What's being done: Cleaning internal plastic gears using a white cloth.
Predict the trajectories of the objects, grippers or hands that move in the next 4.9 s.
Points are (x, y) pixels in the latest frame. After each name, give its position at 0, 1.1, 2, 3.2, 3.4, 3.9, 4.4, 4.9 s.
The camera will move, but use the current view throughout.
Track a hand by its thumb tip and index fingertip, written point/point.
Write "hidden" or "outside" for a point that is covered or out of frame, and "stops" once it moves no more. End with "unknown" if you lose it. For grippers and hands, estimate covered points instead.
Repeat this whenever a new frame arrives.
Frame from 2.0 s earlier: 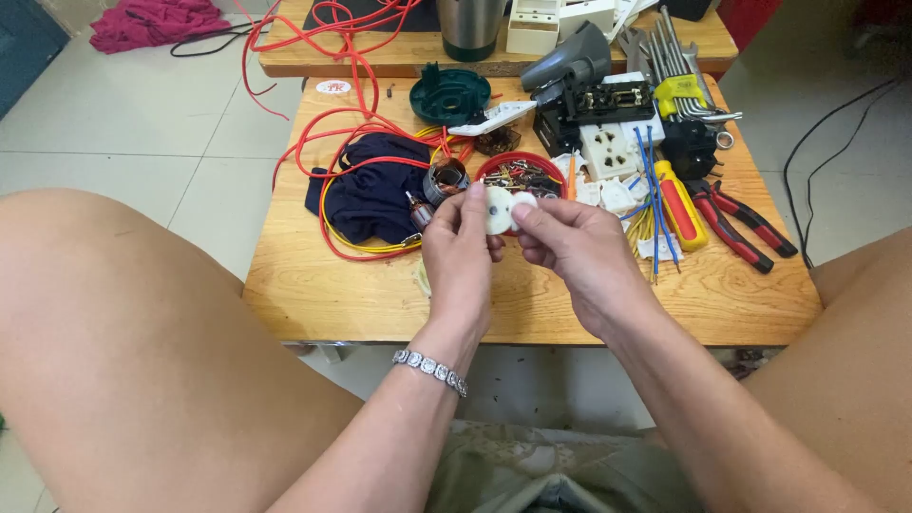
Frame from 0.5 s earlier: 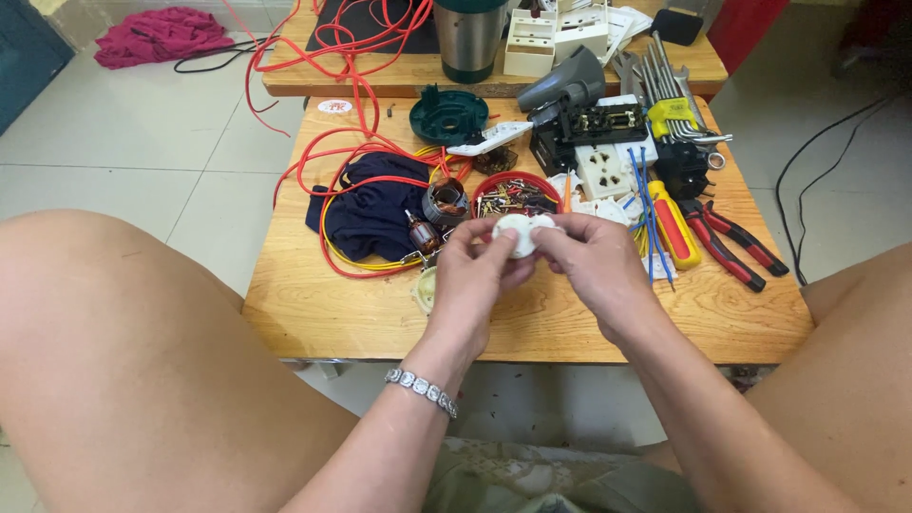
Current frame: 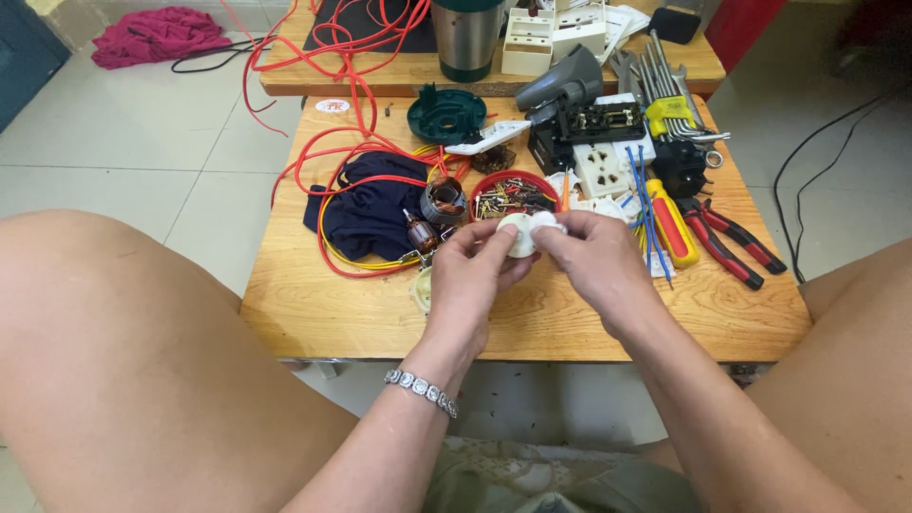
small white cloth: (544, 222) (538, 214) (530, 211) (514, 226) (510, 226) (508, 257) (497, 243) (514, 223)
large white plastic gear disc: (516, 235) (506, 227) (507, 234) (504, 241) (496, 239) (500, 236) (487, 230) (497, 231)
left hand: (507, 228)/(506, 223) (497, 220)/(493, 216) (487, 226)/(495, 216) (493, 208)/(516, 211) (480, 204)/(507, 208) (487, 207)/(503, 195) (472, 206)/(485, 196) (492, 206)/(501, 195)
right hand: (536, 238)/(538, 232) (538, 219)/(543, 207) (538, 213)/(537, 202) (533, 218)/(527, 209) (520, 246)/(507, 210) (512, 252)/(511, 257) (491, 248)/(490, 254) (507, 241)/(515, 230)

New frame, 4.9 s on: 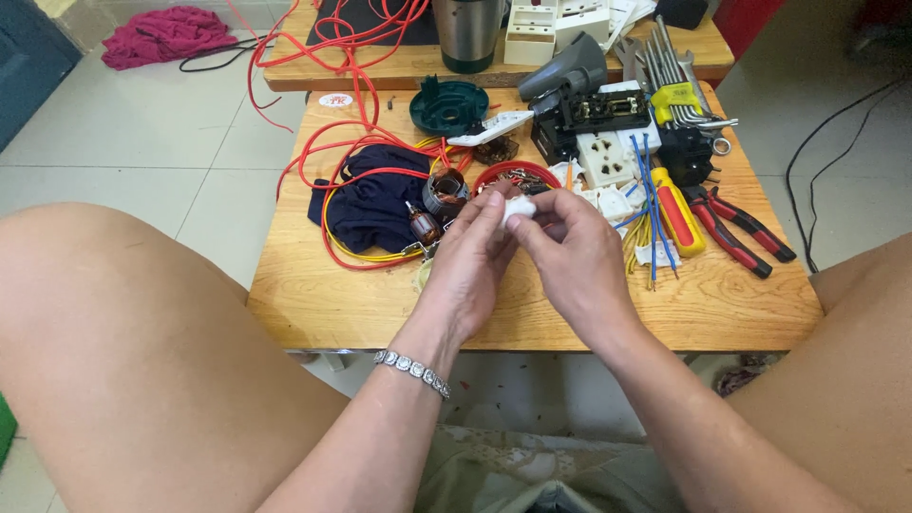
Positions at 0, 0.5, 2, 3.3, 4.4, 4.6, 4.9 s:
small white cloth: (520, 208) (526, 207) (514, 233) (536, 206) (498, 262) (495, 266) (493, 268)
large white plastic gear disc: (503, 217) (525, 224) (504, 226) (529, 227) (379, 261) (389, 264) (403, 269)
round cream gearbox housing: (425, 275) (425, 275) (425, 275) (425, 275) (425, 275) (436, 280) (444, 280)
left hand: (497, 190)/(506, 179) (525, 206)/(529, 188) (495, 192)/(495, 180) (534, 209)/(530, 195) (395, 282)/(382, 258) (402, 289)/(389, 256) (410, 291)/(395, 255)
right hand: (513, 226)/(521, 215) (535, 210)/(537, 205) (517, 235)/(515, 232) (538, 210)/(537, 207) (474, 260)/(480, 259) (469, 266)/(478, 266) (472, 269)/(480, 272)

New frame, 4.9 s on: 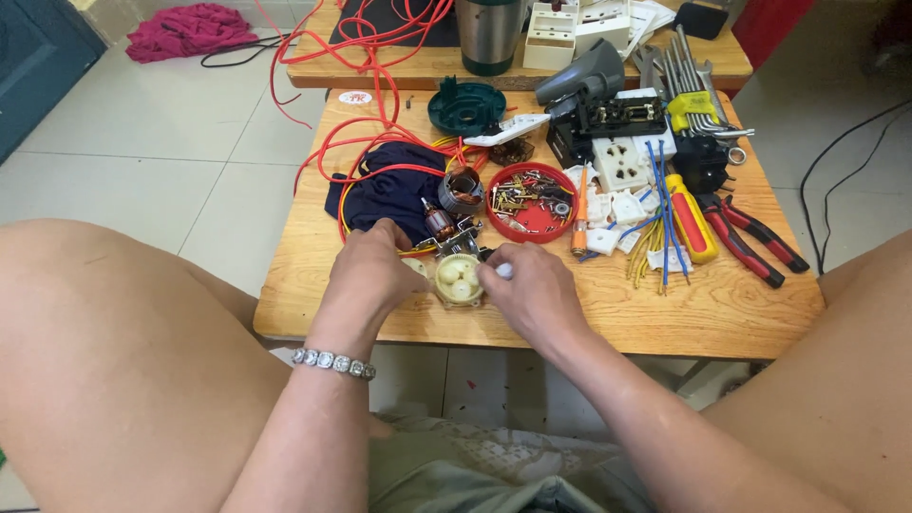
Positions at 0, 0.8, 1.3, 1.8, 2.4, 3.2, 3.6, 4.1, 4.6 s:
small white cloth: (503, 271) (599, 248) (593, 244) (596, 252) (596, 250) (554, 226) (551, 222) (560, 215) (598, 205)
large white plastic gear disc: (415, 268) (442, 272) (451, 269) (445, 275) stops
round cream gearbox housing: (459, 279) (558, 271) (553, 272) (555, 273) (556, 276) stops
left hand: (421, 290)/(407, 254) (451, 297)/(423, 266) (470, 304)/(431, 264) (540, 275)/(542, 270) (543, 260)/(546, 258) (530, 226)/(534, 230) (529, 224)/(534, 220) (538, 216)/(539, 232) (541, 227)/(537, 238)
right hand: (483, 271)/(489, 274) (581, 254)/(584, 257) (573, 250)/(576, 253) (576, 270)/(571, 262) (569, 265)/(571, 259) (551, 238)/(554, 216) (553, 229)/(560, 221) (558, 219)/(570, 216) (607, 199)/(616, 194)

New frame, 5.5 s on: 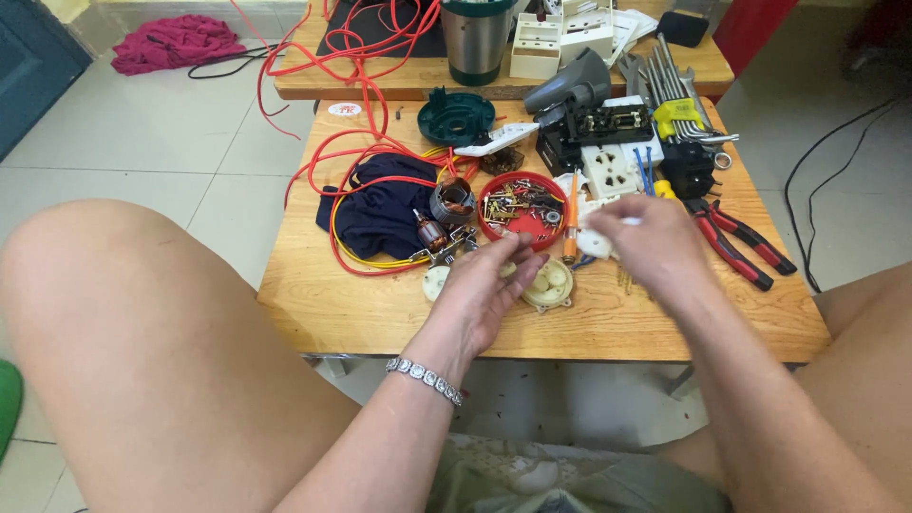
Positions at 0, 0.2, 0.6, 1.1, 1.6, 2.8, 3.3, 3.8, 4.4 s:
small white cloth: (627, 222) (616, 223) (594, 223) (564, 225) (529, 243) (538, 234) (543, 224) (539, 229) (541, 233)
small cream plastic gear: (507, 269) (511, 267) hidden hidden hidden hidden hidden hidden (530, 234)
left hand: (515, 235)/(526, 234) (513, 256)/(523, 233) (522, 255)/(525, 223) (521, 232)/(525, 221) (503, 225)/(522, 233) (516, 220)/(519, 212) (540, 230)/(541, 196) (518, 228)/(521, 230) (536, 246)/(527, 218)
right hand: (591, 223)/(596, 224) (651, 203)/(672, 229) (641, 196)/(650, 221) (560, 232)/(557, 203) (520, 252)/(516, 234) (537, 248)/(539, 227) (544, 229)/(542, 222) (540, 244)/(534, 223) (538, 240)/(544, 229)

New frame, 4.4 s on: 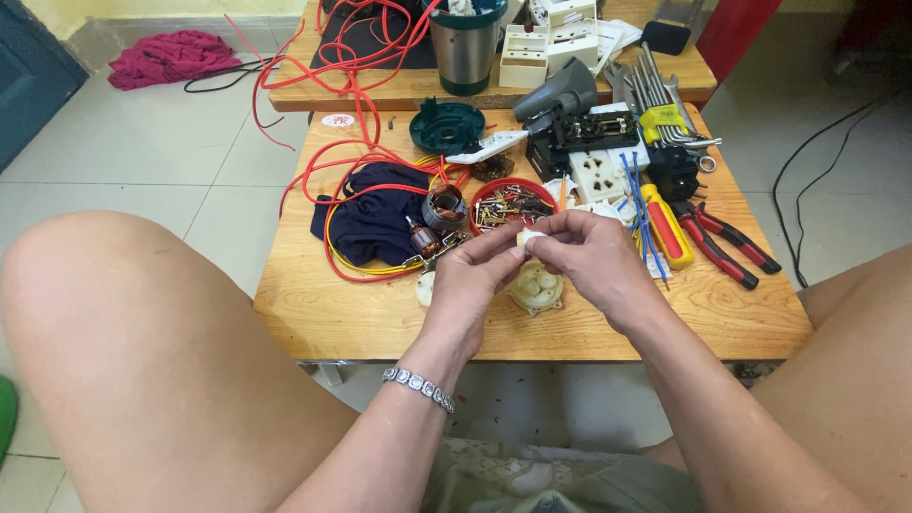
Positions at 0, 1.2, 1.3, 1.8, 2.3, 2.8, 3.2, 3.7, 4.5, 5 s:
small white cloth: (532, 238) (531, 241) (533, 238) (541, 256) (526, 245) stops
right hand: (529, 245)/(535, 234) (527, 260)/(528, 246) (526, 251)/(531, 248) (536, 246)/(539, 256) (527, 248)/(530, 235) (525, 252)/(530, 237) (529, 248)/(531, 250) (528, 244)/(531, 231) (537, 240)/(537, 246) (527, 246)/(531, 247)

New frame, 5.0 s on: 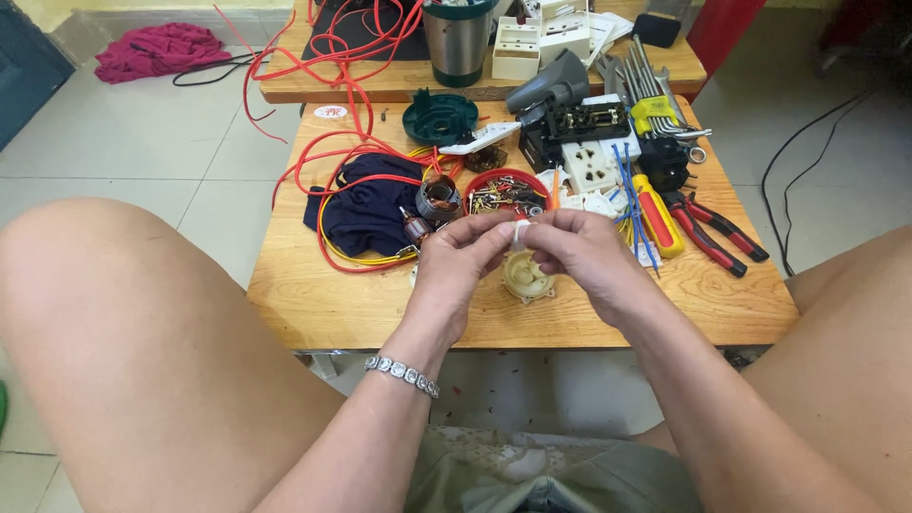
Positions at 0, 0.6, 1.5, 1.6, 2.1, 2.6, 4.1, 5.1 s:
right hand: (519, 234)/(524, 236) (528, 233)/(530, 235) (523, 226)/(526, 219) (526, 224)/(525, 224) (515, 233)/(520, 212) (526, 228)/(527, 225) stops

